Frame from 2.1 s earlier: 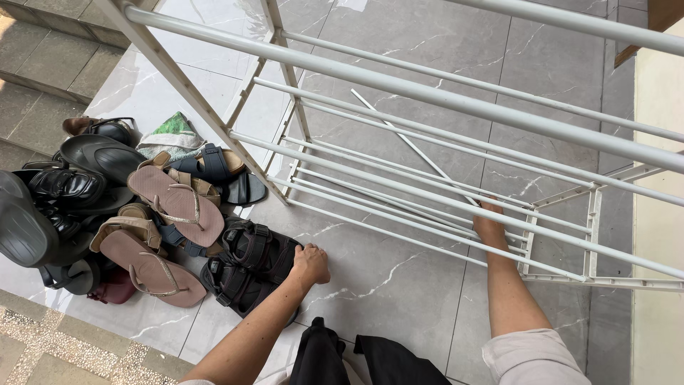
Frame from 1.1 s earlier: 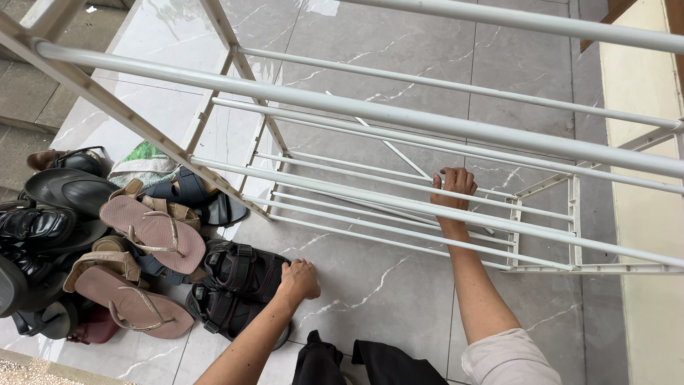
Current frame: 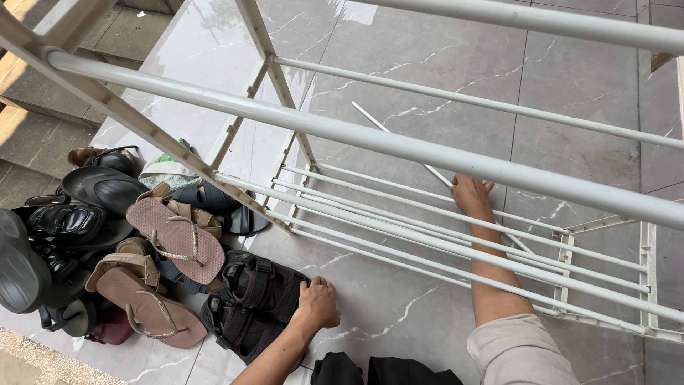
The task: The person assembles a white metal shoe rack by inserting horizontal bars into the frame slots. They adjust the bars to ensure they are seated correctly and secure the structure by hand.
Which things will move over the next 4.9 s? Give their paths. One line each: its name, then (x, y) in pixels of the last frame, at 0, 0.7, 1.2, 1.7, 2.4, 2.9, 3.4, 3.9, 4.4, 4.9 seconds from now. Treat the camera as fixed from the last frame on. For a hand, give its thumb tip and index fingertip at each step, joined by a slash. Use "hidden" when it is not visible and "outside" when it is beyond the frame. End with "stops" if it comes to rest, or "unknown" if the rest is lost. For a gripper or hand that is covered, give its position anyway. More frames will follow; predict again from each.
white metal bar: (442, 179) (446, 166) (445, 220) (468, 298) outside outside outside outside outside (493, 187)
left hand: (335, 314)/(326, 281) (332, 314)/(326, 282) (331, 315)/(329, 295) (359, 302)/(347, 273) (353, 277)/(342, 251) (350, 323)/(352, 289) outside outside (135, 146)/(149, 135) (231, 92)/(243, 108)
right hand: (453, 189)/(453, 187) (446, 168)/(446, 171) (451, 219)/(450, 208) (478, 310)/(486, 299) outside outside outside outside (450, 272)/(448, 246) (443, 164)/(443, 151)

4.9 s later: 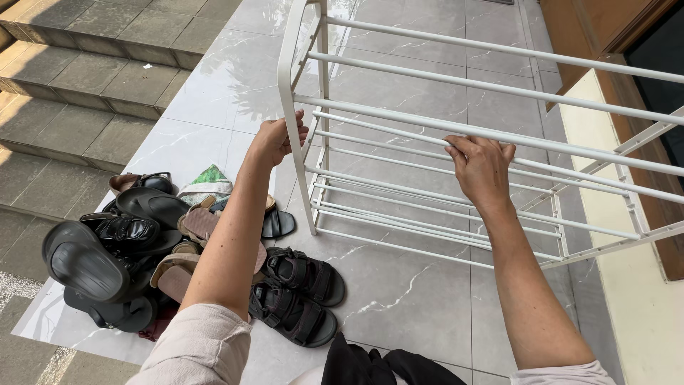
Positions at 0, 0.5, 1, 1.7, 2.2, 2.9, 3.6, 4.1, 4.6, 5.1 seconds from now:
white metal bar: (476, 151) (467, 149) (484, 151) (454, 162) (449, 161) (465, 163) (452, 154) stops
left hand: (301, 113)/(301, 124) (313, 114)/(315, 121) (310, 118)/(312, 125) (308, 124)/(306, 126) (304, 124)/(304, 127) (304, 112)/(312, 125) (302, 119)/(306, 126) (299, 117)/(301, 123) (297, 119)/(295, 119) (300, 117)/(300, 117)
right hand: (446, 147)/(445, 141) (448, 149)/(448, 143) (447, 152)/(447, 151) (441, 151)/(442, 154) (439, 152)/(441, 155) (455, 149)/(454, 148) (660, 195)/(654, 196) (643, 183)/(635, 178) (625, 183)/(620, 180) (623, 185)/(619, 183)

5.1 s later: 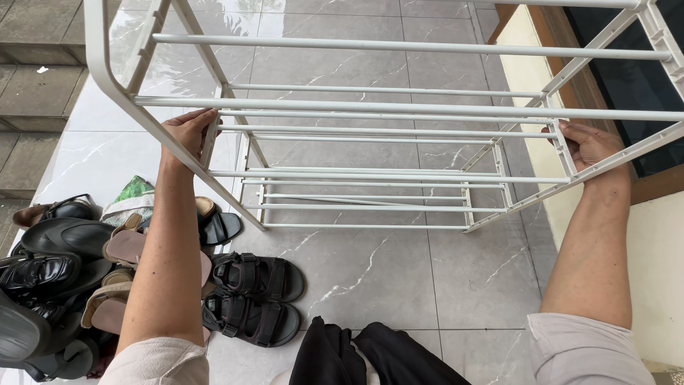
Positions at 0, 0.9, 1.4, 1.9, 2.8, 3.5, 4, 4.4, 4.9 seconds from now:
white metal bar: (358, 201) (358, 201) (358, 201) (358, 201) (358, 201) (355, 197) (352, 194) (350, 212) (367, 219)
left hand: (212, 112)/(213, 111) (179, 111)/(188, 115) (203, 208)/(202, 211) (303, 242)/(295, 231) (303, 250)/(296, 240) (301, 252)/(294, 243) (303, 254)/(296, 245) (302, 256)/(289, 238) (321, 252)/(312, 228)
right hand: (563, 126)/(560, 124) (599, 139)/(593, 137) (499, 223)/(496, 228) (395, 221)/(394, 216) (347, 200)/(348, 198) (333, 186)/(343, 181) (326, 170)/(341, 187) (343, 207)/(345, 205) (368, 246)/(374, 221)

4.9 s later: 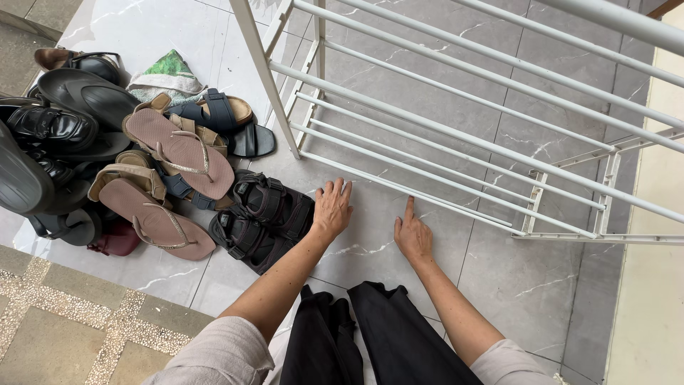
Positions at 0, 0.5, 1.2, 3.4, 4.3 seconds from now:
white metal bar: (411, 194) (408, 194) (398, 213) hidden hidden
left hand: (349, 210)/(348, 182) (354, 217)/(358, 186) (353, 220)/(364, 190) outside outside
right hand: (398, 220)/(414, 197) (405, 215)/(423, 201) (413, 229)/(413, 230) unknown

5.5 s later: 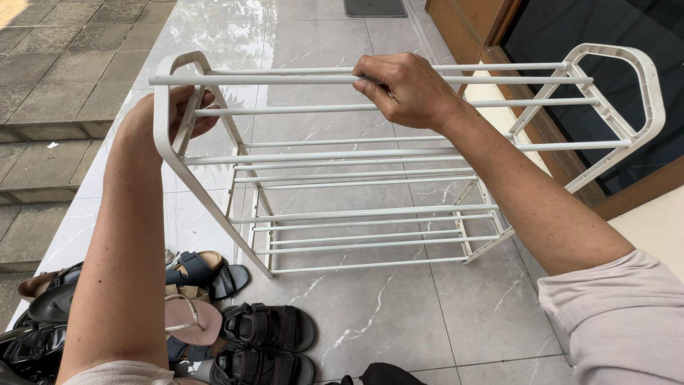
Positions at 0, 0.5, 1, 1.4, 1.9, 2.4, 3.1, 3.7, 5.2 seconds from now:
white metal bar: (385, 80) (382, 79) (382, 77) (384, 75) (395, 70) (386, 69) (384, 66) (383, 67) (378, 67)
left hand: (189, 80)/(205, 96) (184, 84)/(199, 95) (188, 83)/(204, 98) (195, 68)/(210, 92) (189, 80)/(204, 98) (188, 86)/(203, 104) (175, 68)/(200, 88) (186, 65)/(203, 92) (198, 79)/(215, 97)
right hand: (354, 85)/(363, 87) (357, 84)/(364, 85) (356, 84)/(360, 84) (359, 78)/(363, 86) (351, 69)/(362, 76) (348, 71)/(359, 77) (339, 69)/(333, 65) (311, 69)/(329, 67) (293, 61)/(280, 54)

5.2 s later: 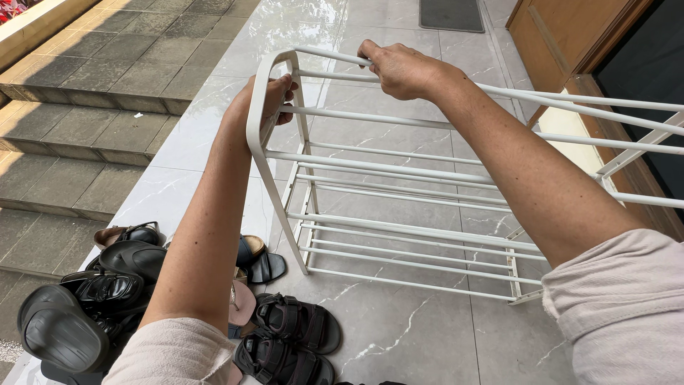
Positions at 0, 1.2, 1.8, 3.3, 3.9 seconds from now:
white metal bar: (460, 83) (471, 96) stops
left hand: (287, 75)/(296, 92) (273, 39)/(256, 3) (276, 64)/(266, 62) (274, 43)/(270, 54) (271, 46)/(271, 57)
right hand: (376, 68)/(364, 60) (433, 94)/(423, 86) (423, 90)/(422, 83) (414, 80)/(417, 94) (412, 82)/(415, 97)

